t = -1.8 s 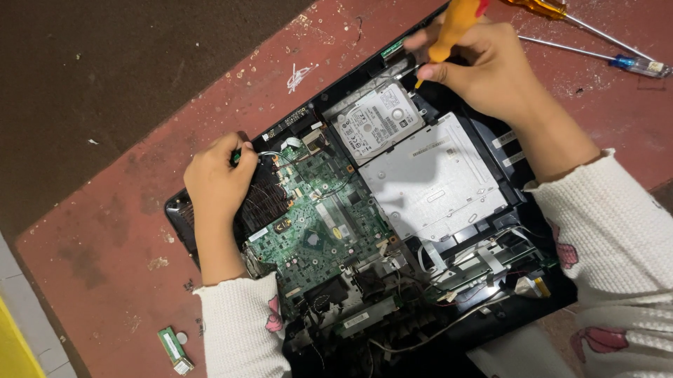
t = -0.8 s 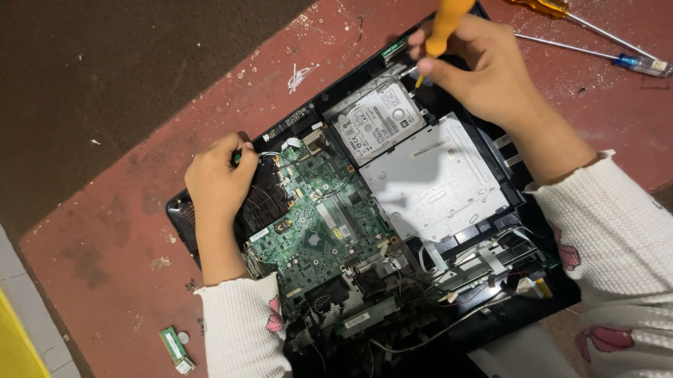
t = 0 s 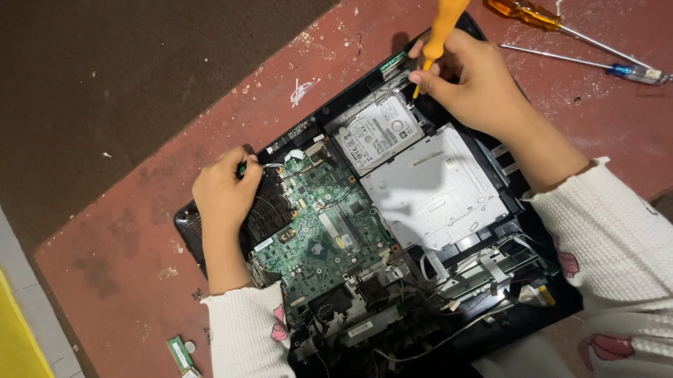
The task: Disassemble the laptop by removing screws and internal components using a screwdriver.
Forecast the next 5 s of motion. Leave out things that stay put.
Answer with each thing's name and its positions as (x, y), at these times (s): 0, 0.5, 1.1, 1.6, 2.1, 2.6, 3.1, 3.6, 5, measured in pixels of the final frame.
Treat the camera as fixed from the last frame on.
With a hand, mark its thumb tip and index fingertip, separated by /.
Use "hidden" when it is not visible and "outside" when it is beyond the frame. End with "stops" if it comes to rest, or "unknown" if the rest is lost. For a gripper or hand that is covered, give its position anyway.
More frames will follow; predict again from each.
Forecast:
yellow screwdriver with red cap: (442, 31) (455, 28) outside outside (659, 159) (658, 170) outside outside (663, 182)
tiny dark screw: (411, 104) (412, 100) (513, 96) (602, 93) (597, 102) (601, 93) (607, 96) (614, 99) (614, 99)
left hand: (249, 161)/(251, 169) (249, 162)/(254, 165) (248, 164)/(248, 169) (242, 167)/(236, 184) stops
right hand: (413, 74)/(413, 53) (421, 60)/(424, 37) outside (631, 90)/(647, 91) (618, 123)/(613, 125) (618, 120)/(619, 110) (645, 110)/(633, 111) (633, 100)/(631, 104) (613, 125)/(613, 146)

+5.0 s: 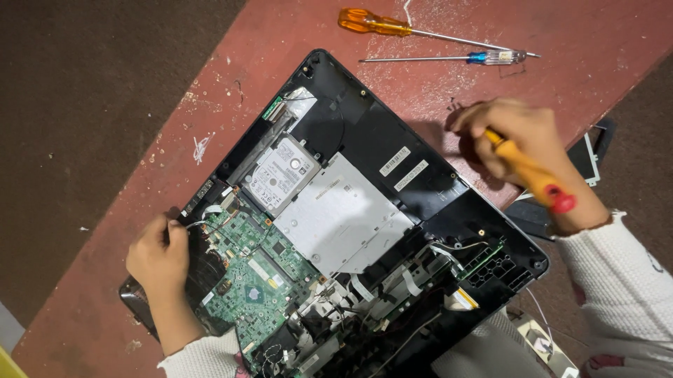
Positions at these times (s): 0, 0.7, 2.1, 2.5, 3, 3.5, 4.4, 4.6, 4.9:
yellow screwdriver with red cap: (528, 170) (545, 165) (297, 82) (294, 89) (294, 111) (267, 111) (270, 143) (267, 140) (260, 136)
left hand: (171, 227)/(168, 245) (171, 227)/(169, 246) (175, 220)/(178, 229) (174, 220)/(177, 230) (173, 221)/(174, 235) stops
right hand: (472, 124)/(479, 143) (503, 109)/(506, 108) (295, 129)/(287, 55) (291, 133)/(292, 85) (307, 143)/(282, 128) (273, 127)/(255, 57) (268, 137)/(267, 114) (282, 123)/(272, 111) (271, 125)/(261, 105)

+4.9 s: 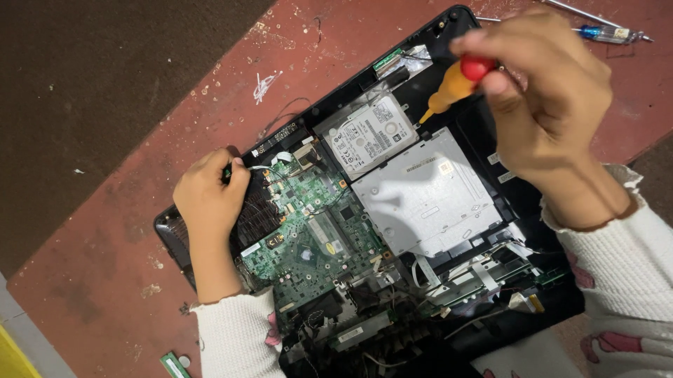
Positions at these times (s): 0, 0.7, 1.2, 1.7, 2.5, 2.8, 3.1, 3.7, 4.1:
yellow screwdriver with red cap: (453, 87) (450, 93) (448, 77) (427, 101) (449, 59) (422, 87) (425, 75) (443, 73) (449, 53)
right hand: (490, 77)/(467, 51) (438, 92)/(448, 49) (456, 85)/(477, 22) (406, 132)/(409, 117) (416, 114)/(405, 77) (415, 122)/(401, 113) (417, 124)/(406, 111) (421, 119)/(412, 97) (423, 115)/(410, 92)

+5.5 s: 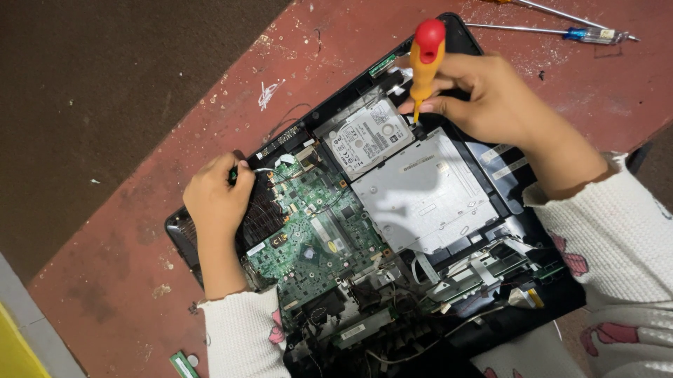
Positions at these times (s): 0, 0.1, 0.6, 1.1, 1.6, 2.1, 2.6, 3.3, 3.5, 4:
yellow screwdriver with red cap: (425, 66) (417, 72) (422, 51) (432, 39) (432, 44) (436, 39) (434, 40) (428, 45) stops
right hand: (419, 108)/(405, 89) (417, 112)/(404, 91) (412, 112)/(416, 109) (416, 102)/(417, 101) (415, 106)/(414, 104) (418, 98)/(414, 97) (415, 100)/(414, 99) (412, 107)/(414, 107) (414, 106)/(412, 105) (418, 104)/(410, 99)

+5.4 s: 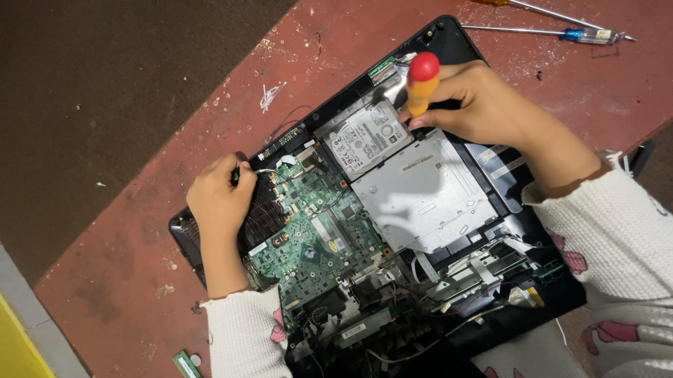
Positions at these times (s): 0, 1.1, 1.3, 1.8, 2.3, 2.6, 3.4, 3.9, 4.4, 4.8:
yellow screwdriver with red cap: (421, 89) (431, 55) (454, 43) outside outside outside outside outside (664, 27) (656, 28)
tiny dark screw: (411, 130) (413, 125) (428, 112) (575, 69) (589, 80) (592, 80) (601, 81) hidden hidden hidden
left hand: (242, 166)/(242, 177) (242, 167)/(241, 177) (242, 167)/(241, 178) (237, 169)/(232, 185) (234, 172)/(228, 189) stops
right hand: (409, 128)/(400, 117) (420, 108)/(413, 101) (443, 92)/(434, 82) (615, 40)/(611, 31) (633, 60)/(632, 52) (651, 60)/(648, 55) (612, 76)/outside (585, 72)/(657, 43) (570, 71)/(635, 50) (592, 64)/(624, 50)

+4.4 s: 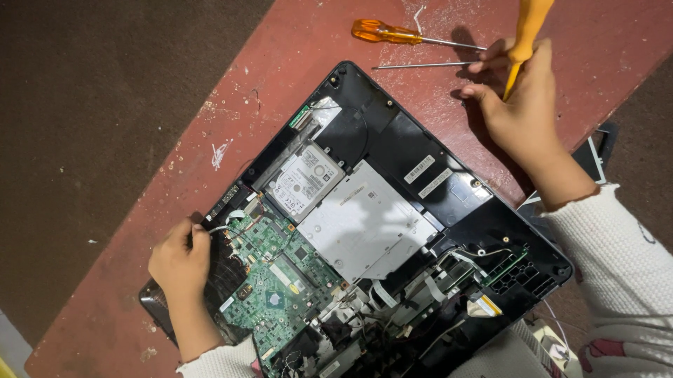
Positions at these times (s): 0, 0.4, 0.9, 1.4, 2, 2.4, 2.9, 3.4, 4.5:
yellow screwdriver with red cap: (526, 34) (520, 35) (602, 26) (514, 58) (525, 54) (532, 48) (553, 24) (264, 188) (291, 212)
left hand: (195, 230)/(190, 249) (194, 231)/(190, 249) (191, 231)/(191, 245) (188, 234)/(192, 249) (190, 233)/(191, 247) (190, 233)/(193, 249) (198, 222)/(199, 223) (196, 211)/(196, 228) (193, 212)/(194, 235)
right hand: (466, 84)/(508, 58) (481, 75)/(499, 59) (554, 56)/(568, 58) (514, 106)/(497, 88) (520, 104)/(496, 90) (515, 98)/(500, 86) (534, 49)/(524, 73) (275, 236)/(280, 231) (295, 242)/(285, 242)

